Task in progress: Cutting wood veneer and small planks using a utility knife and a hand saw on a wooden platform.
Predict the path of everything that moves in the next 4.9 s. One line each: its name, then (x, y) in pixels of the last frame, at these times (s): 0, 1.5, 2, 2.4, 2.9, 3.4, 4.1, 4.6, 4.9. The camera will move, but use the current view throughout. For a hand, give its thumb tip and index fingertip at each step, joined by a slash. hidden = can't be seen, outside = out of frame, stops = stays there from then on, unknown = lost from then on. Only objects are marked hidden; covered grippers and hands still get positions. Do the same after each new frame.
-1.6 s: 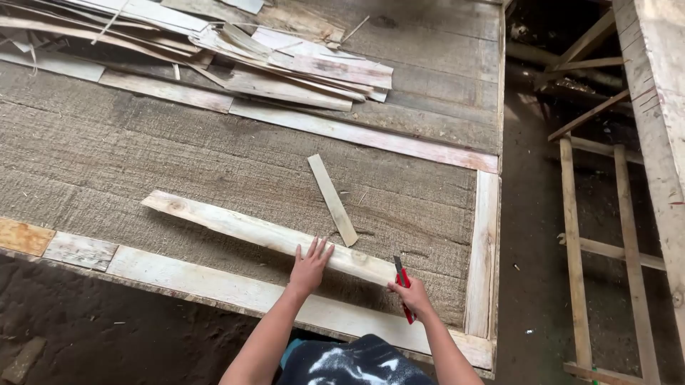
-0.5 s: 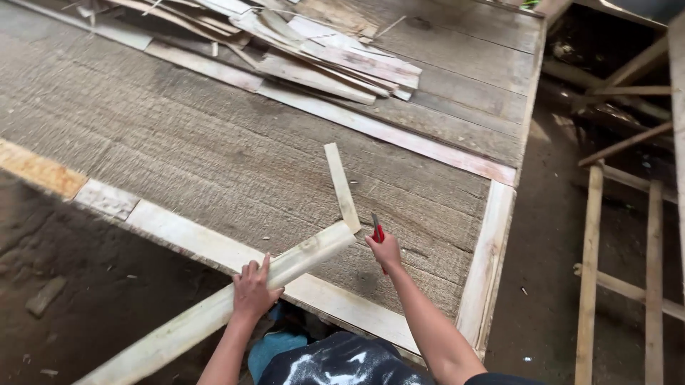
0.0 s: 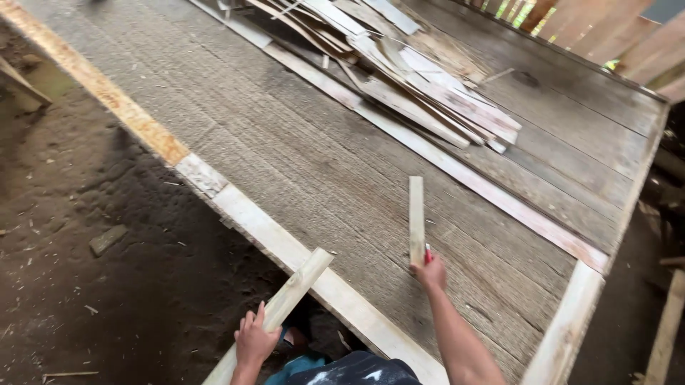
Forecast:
long pale veneer strip: (257, 334) (29, 164) outside outside outside outside outside stops
short narrow wood slat: (416, 221) (61, 96) (8, 52) outside (145, 17) (155, 7) stops
red utility knife: (428, 256) (69, 116) (4, 70) (35, 10) (121, 21) (121, 7) outside outside outside
left hand: (280, 327)/(261, 302) (39, 140)/(39, 151) outside outside outside outside outside outside outside
right hand: (408, 268)/(422, 262) (51, 121)/(63, 123) outside (22, 7)/(31, 8) (111, 19)/(121, 26) (111, 8)/(121, 14) outside outside outside

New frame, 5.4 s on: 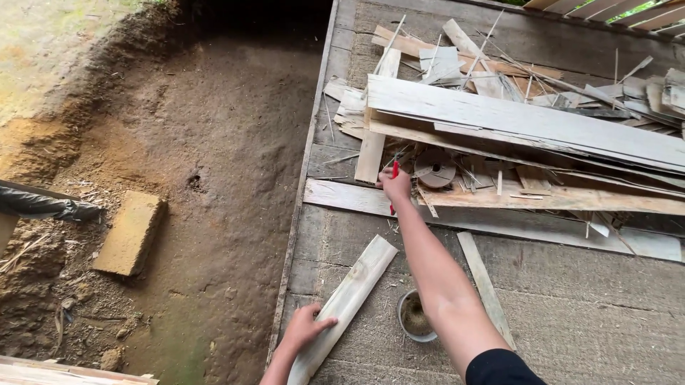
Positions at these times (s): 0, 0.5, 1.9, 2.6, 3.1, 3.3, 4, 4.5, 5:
long pale veneer strip: (319, 336) (319, 340) outside outside (299, 361) (304, 353) (295, 358) (296, 363) (296, 358)
short narrow wood slat: (486, 290) (486, 290) (486, 290) (486, 290) (486, 290) (486, 290) (480, 278) (423, 287) (385, 270)
red utility knife: (395, 175) (378, 175) (337, 374) (350, 347) (385, 250) (396, 206) (493, 315) (444, 309) (399, 277)
medium tan veneer plank: (377, 124) (378, 124) (330, 340) (333, 312) (358, 214) (360, 170) stops
left hand: (339, 320)/(315, 323) (339, 321)/(319, 324) outside outside (310, 343)/(299, 336) (322, 327)/(310, 319) (323, 359)/(299, 327) stops
right hand: (381, 176)/(382, 171) (368, 177)/(380, 181) outside (337, 355)/(344, 346) (371, 246)/(375, 248) (387, 198)/(387, 197) (473, 321)/(494, 308) (421, 321)/(426, 309) (374, 293)/(396, 301)

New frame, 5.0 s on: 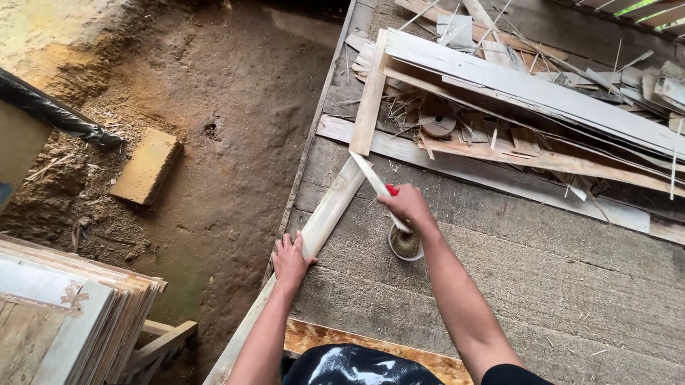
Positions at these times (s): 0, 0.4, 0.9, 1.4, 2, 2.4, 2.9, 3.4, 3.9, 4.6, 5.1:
long pale veneer strip: (293, 259) (295, 259) (291, 269) (281, 288) (285, 295) (290, 290) (290, 293) (288, 293) (281, 291) (282, 279) (282, 275)
short narrow wood slat: (380, 190) (379, 185) (465, 245) (461, 252) stops
red utility knife: (392, 190) (391, 186) (476, 258) (374, 277) (360, 287) stops
medium tan veneer plank: (370, 93) (379, 59) (377, 73) stops
left hand: (316, 260)/(298, 234) (316, 261)/(299, 234) (314, 266)/(295, 242) (272, 329)/(254, 308) (281, 343)/(255, 320) (282, 350)/(255, 333) (289, 346)/(270, 327) (287, 334)/(272, 309) (282, 334)/(266, 309) (283, 323)/(265, 303) (284, 317)/(267, 298)
right hand: (368, 201)/(387, 211) (370, 201)/(388, 207) (456, 265)/(473, 255) (369, 291)/(370, 274) (357, 310)/(357, 273) (360, 312)/(357, 272) (361, 309)/(358, 271) stops

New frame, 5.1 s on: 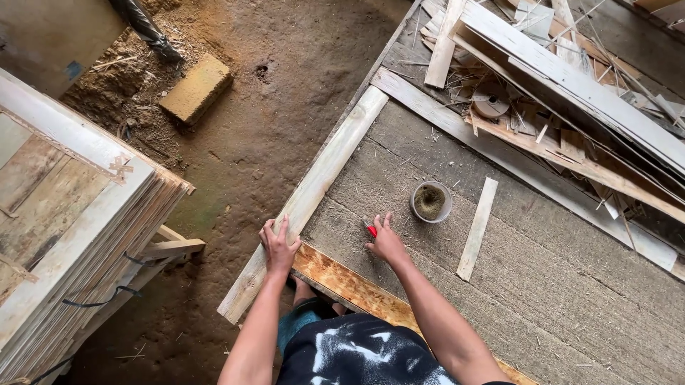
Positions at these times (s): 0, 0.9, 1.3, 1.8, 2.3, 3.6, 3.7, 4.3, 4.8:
red utility knife: (371, 230) (372, 231) (370, 229) (371, 230) (372, 231) (373, 229) (373, 224) (311, 235) (302, 238)
left hand: (297, 238)/(287, 215) (297, 239)/(287, 219) (298, 237)/(288, 218) (302, 245)/(287, 225) (298, 244)/(289, 225) (294, 250)/(287, 235) (292, 252)/(286, 235) (290, 253)/(288, 239) (284, 251)/(286, 236)
right hand: (365, 248)/(376, 220) (364, 248)/(375, 220) (364, 248)/(375, 219) (365, 247)/(375, 219) (365, 248)/(375, 219) (367, 247)/(376, 218) (372, 240)/(376, 222) (315, 246)/(322, 248) (308, 247)/(315, 250)

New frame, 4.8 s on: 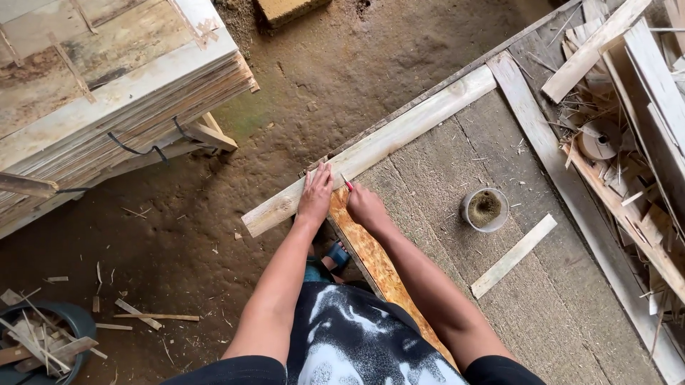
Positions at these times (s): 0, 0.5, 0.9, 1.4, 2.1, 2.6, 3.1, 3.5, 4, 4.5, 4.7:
long pale veneer strip: (369, 151) (369, 152) (369, 152) (367, 152) (371, 152) (372, 152) (371, 153) (370, 152) (374, 159) (440, 210) (449, 234)
short narrow wood slat: (514, 256) (514, 256) (514, 256) (514, 256) (514, 256) (514, 256) (514, 256) (514, 256) (523, 255) (513, 261) (546, 307)
red utility knife: (349, 186) (341, 177) (338, 176) (339, 175) (343, 168) (342, 174) (350, 190) (376, 202) (501, 275) (505, 287) (513, 322)
left hand: (327, 190)/(333, 177) (323, 192)/(332, 179) (322, 195)/(332, 181) (321, 196)/(332, 180) (323, 196)/(334, 180) (325, 196)/(335, 179) (326, 194)/(333, 179) (329, 195)/(330, 181) (335, 203)/(331, 161) (372, 235)/(392, 192) (389, 242)/(420, 205)
right hand: (352, 198)/(355, 203) (341, 186)/(345, 191) (339, 186)/(343, 192) (341, 184)/(345, 189) (347, 179)/(352, 186) (345, 189)/(347, 190) (354, 205)/(356, 206) (367, 213)/(367, 204) (473, 267)/(500, 277) (486, 278)/(503, 288) (504, 301)/(512, 317)

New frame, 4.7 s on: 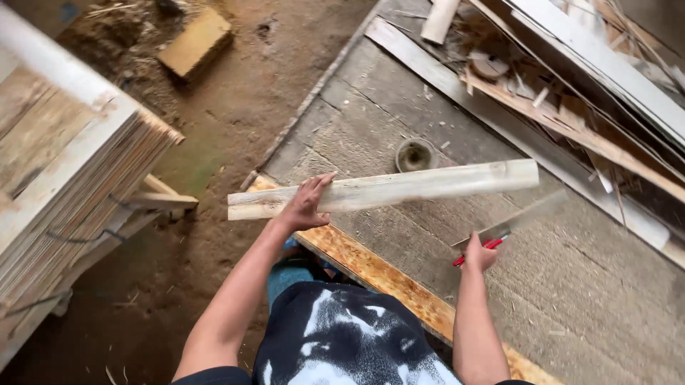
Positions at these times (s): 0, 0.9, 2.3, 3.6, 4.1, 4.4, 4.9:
long pale veneer strip: (381, 190) (395, 188) (428, 210) stops
short narrow wood slat: (508, 222) (465, 198) (500, 205) (396, 184) (377, 175) (380, 181) (394, 193)
red utility knife: (484, 248) (442, 241) (475, 247) (413, 223) (428, 209) (426, 207) (428, 201)
small clear plastic cup: (415, 157) (415, 157) (448, 153) (477, 157) stops
left hand: (326, 219)/(337, 174) (349, 192)/(376, 162) (429, 154)/(432, 144) (389, 184)/(391, 176) (385, 168)/(380, 169) (387, 182)/(382, 180) (388, 199)/(390, 174)
right hand: (468, 232)/(483, 244) (422, 234)/(438, 234) (451, 238)/(468, 241) (397, 225)/(401, 222) (417, 218)/(427, 202) (415, 211)/(424, 204) (414, 208)/(426, 204)

